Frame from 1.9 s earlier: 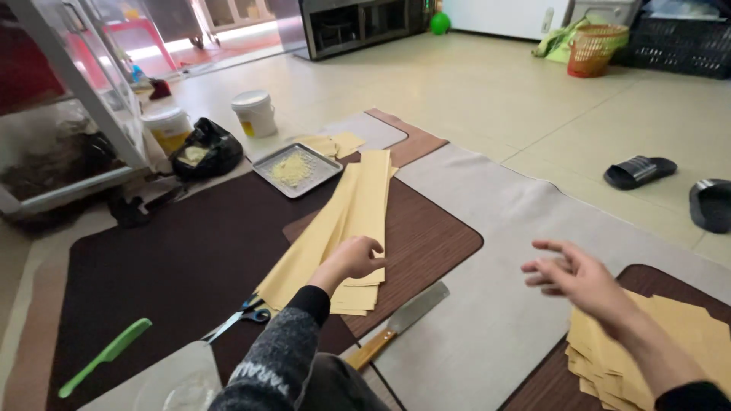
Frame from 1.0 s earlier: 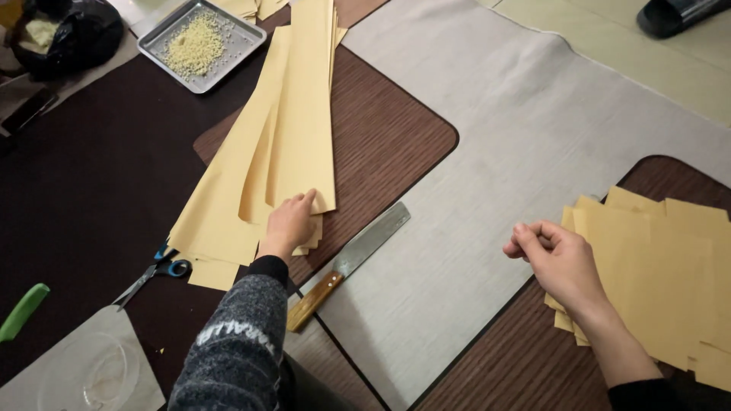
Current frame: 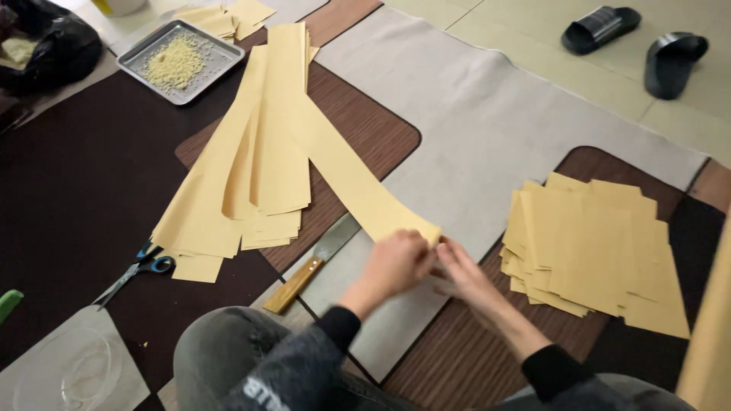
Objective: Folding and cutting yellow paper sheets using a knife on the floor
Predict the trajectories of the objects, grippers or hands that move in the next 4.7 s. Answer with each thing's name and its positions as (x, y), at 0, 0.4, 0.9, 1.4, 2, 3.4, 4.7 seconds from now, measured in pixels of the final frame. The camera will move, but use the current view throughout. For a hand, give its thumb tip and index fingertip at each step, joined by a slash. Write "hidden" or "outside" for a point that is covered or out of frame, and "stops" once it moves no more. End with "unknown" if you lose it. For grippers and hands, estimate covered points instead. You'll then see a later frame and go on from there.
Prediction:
long yellow paper strip: (346, 171) (380, 201) (420, 247) (451, 244) (448, 309) (334, 198) (361, 205)
left hand: (430, 259)/(417, 261) (454, 286)/(445, 271) (432, 253)/(459, 277) (378, 219)/(399, 218) (390, 245)/(388, 258) (209, 168)/(212, 155) (397, 205)/(414, 174)
right hand: (439, 243)/(438, 236) (490, 256)/(494, 254) (550, 276)/(536, 273) (599, 291)/(591, 301) (614, 295)/(605, 295) (552, 224)/(547, 224) (537, 234)/(543, 232)

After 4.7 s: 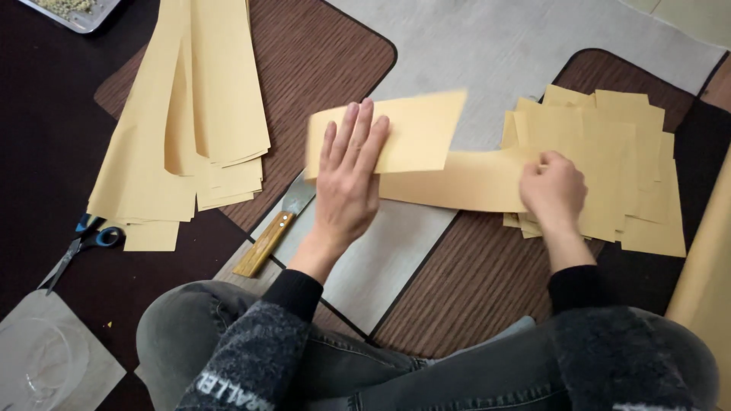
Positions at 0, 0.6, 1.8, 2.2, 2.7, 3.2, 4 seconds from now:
long yellow paper strip: (326, 160) (317, 173) (373, 194) (374, 193) (375, 191) (405, 201) (465, 211)
left hand: (370, 157)/(387, 116) (306, 117)/(302, 68) (424, 224)/(426, 194) (425, 224)/(427, 194) (426, 224)/(428, 193) (424, 221)/(423, 189) (418, 227)/(419, 189)
right hand: (529, 167)/(535, 164) (461, 187)/(459, 188) (476, 199)/(472, 202) (477, 201)/(471, 203) (476, 201)/(470, 204) (493, 203)/(498, 206) (561, 211)/(562, 215)

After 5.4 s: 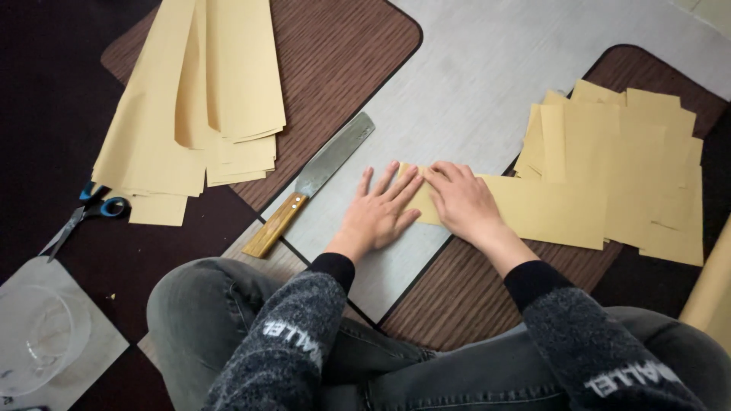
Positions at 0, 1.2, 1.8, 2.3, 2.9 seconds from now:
left hand: (418, 213)/(421, 177) (409, 255)/(410, 201) (414, 257)/(412, 202) (391, 204)/(402, 189) (386, 237)/(401, 211)
right hand: (434, 193)/(426, 176) (411, 195)/(407, 185) (417, 174)/(408, 161) (416, 180)/(405, 166) (416, 182)/(406, 168)

